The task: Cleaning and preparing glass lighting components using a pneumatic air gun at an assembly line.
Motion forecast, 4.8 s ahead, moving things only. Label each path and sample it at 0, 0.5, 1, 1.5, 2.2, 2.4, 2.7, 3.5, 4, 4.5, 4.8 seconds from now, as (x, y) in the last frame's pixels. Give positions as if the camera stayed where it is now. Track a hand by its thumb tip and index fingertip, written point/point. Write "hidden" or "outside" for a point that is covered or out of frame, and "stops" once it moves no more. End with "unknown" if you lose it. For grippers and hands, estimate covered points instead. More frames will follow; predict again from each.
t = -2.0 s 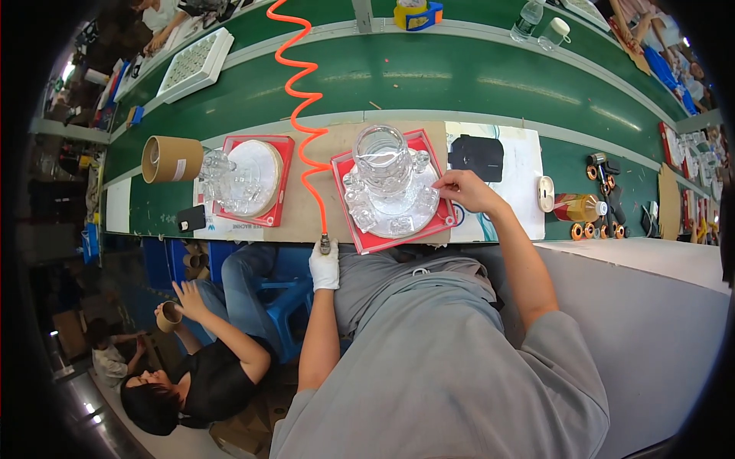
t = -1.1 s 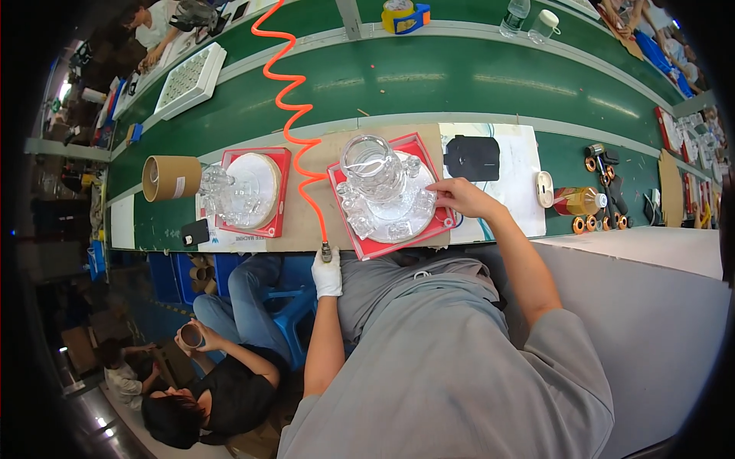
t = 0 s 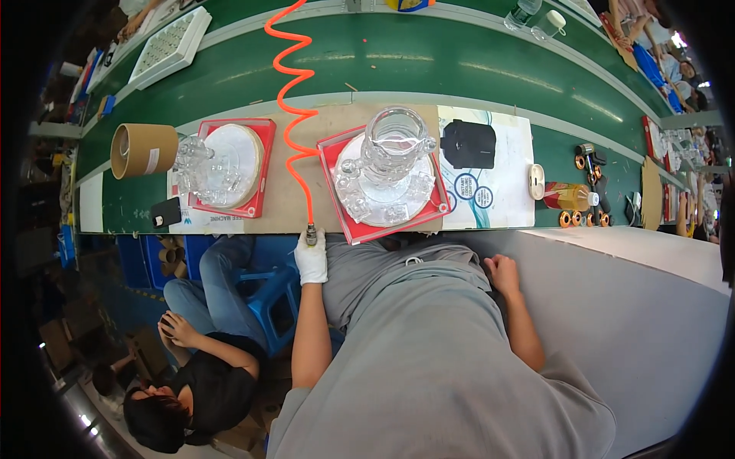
yellow air gun with orange coiled hose: (311, 239) (309, 236) (320, 235) (328, 228) (355, 252) (381, 245) (432, 264) (612, 293) (602, 268) (515, 217) (439, 236)
left hand: (321, 229)/(318, 235) (320, 228)/(315, 230) (328, 227)/(322, 227) (340, 222)/(332, 217) (376, 242)/(367, 220) (401, 246)/(393, 221) (447, 265)/(444, 242) (431, 147)/(412, 107) (426, 151)/(437, 126) (340, 209)/(301, 189) (352, 224)/(332, 201)
right hand: (486, 263)/(489, 262) (444, 204)/(445, 194) (441, 205)/(443, 201) (469, 191)/(470, 196) (470, 232)/(475, 216) (460, 253)/(458, 232) (426, 292)/(414, 231) (664, 297)/(667, 185) (657, 256)/(647, 153) (520, 188)/(509, 146) (436, 213)/(430, 179)

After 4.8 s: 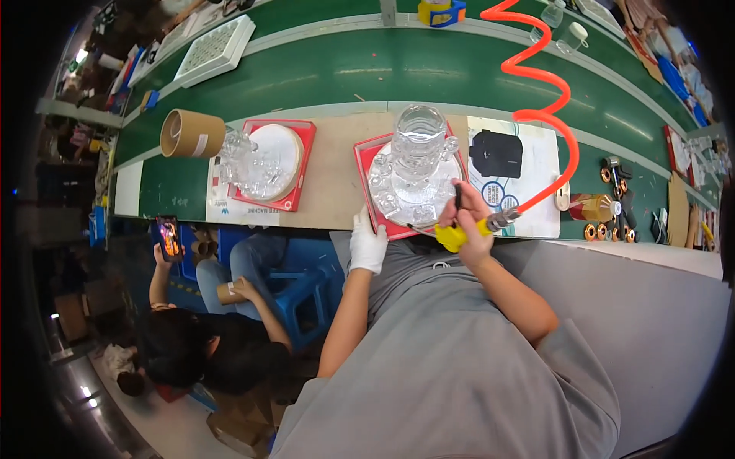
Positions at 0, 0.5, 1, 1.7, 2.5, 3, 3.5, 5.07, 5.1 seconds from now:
yellow air gun with orange coiled hose: (462, 234) (483, 229) (507, 152) (429, 93) (513, 210) (460, 263) (388, 263) (380, 276) (377, 277)
glass lamp on red square base: (411, 180) (419, 178) stops
left hand: (383, 225)/(365, 203) (380, 222)/(367, 200) (377, 215)/(365, 192) (383, 213)/(370, 194) (372, 192)/(358, 176) (481, 251)/(483, 229) (387, 216)/(391, 209) (399, 236)/(390, 226) (397, 235)/(388, 226)
right hand: (460, 212)/(455, 181) (492, 201)/(486, 176) (509, 121)/(503, 102) (419, 66)/(411, 54) (508, 188)/(508, 165) (441, 269)/(435, 247) (537, 179)/(499, 164) (496, 207)/(499, 199) (489, 213)/(494, 203)

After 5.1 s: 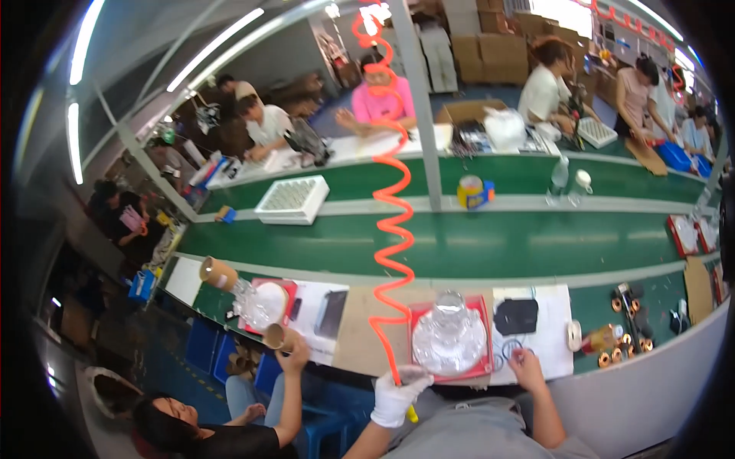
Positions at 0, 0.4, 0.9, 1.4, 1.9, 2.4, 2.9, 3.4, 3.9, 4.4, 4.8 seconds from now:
yellow air gun with orange coiled hose: (408, 406) (391, 401) (390, 403) (399, 398) (427, 367) (463, 379) (465, 356) (470, 340) (443, 343) (446, 349) (433, 357)
glass lamp on red square base: (450, 336) (447, 332) (436, 332) (361, 302) stops
left hand: (427, 378)/(421, 371) (395, 375)/(397, 376) (404, 390)/(404, 389) (411, 387)/(412, 386) (442, 357)/(443, 358) (482, 360)/(480, 361) (492, 331)/(483, 342) (491, 329)/(488, 335) (457, 341)/(455, 341) (459, 339)/(456, 339) (439, 364)/(424, 354)
right hand: (509, 360)/(514, 352) (483, 369)/(496, 347) (473, 374)/(480, 334) (413, 346)/(416, 323) (453, 396)/(453, 365) (455, 389)/(451, 375) (449, 375)/(448, 357) (448, 365)/(450, 348) (434, 372)/(431, 358) (432, 369)/(431, 358) (479, 393)/(479, 391)

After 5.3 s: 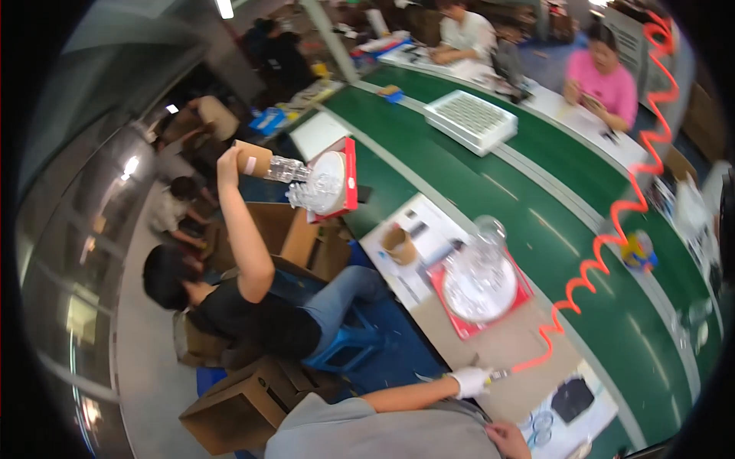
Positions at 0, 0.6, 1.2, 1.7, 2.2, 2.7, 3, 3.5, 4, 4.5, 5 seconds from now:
yellow air gun with orange coiled hose: (485, 379) (476, 387) (483, 386) (469, 377) (495, 352) (508, 347) (524, 345) (524, 326) (525, 322) (472, 362) (426, 380)
black pouch with strap: hidden hidden hidden (499, 399) outside (596, 457) (597, 431) (551, 389) (543, 384) (542, 386) (547, 388)
left hand: (486, 390)/(485, 377) (474, 401)/(467, 392) (480, 403)/(482, 403) (474, 392)/(469, 386) (499, 365)/(505, 357) (511, 351)/(529, 333) (515, 364)/(534, 350) (520, 350)/(529, 334) (524, 340)/(532, 325) (463, 375)/(465, 372) (418, 385)/(420, 389)
right hand: (488, 433)/(488, 429) (496, 434)/(499, 428) (490, 434)/(494, 429) outside/(528, 454) outside outside (633, 451)/(647, 442) (574, 406)/(593, 409) (535, 407)/(555, 402) (537, 409)/(549, 413) (545, 409)/(555, 412)

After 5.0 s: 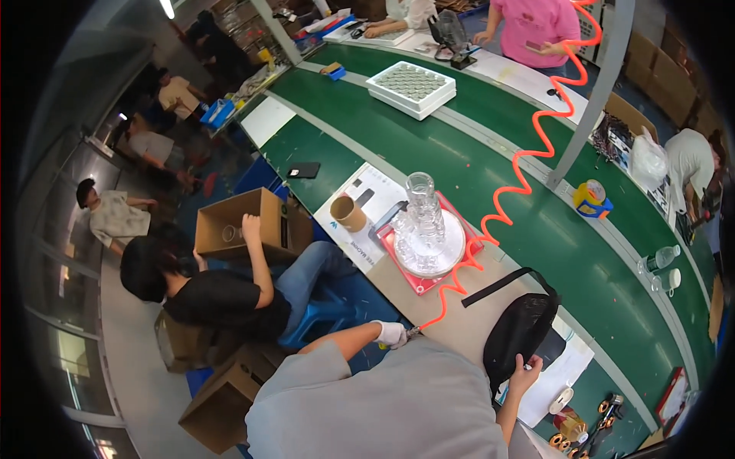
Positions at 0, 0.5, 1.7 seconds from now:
yellow air gun with orange coiled hose: (396, 340) (397, 329) (406, 314)
black pouch with strap: (517, 336) (522, 334) (546, 348)
left hand: (389, 345)/(391, 349) (395, 334)/(394, 337) (408, 324)/(424, 309)
right hand: (518, 357)/(529, 359) (522, 355)/(532, 356) (551, 368)/(552, 367)

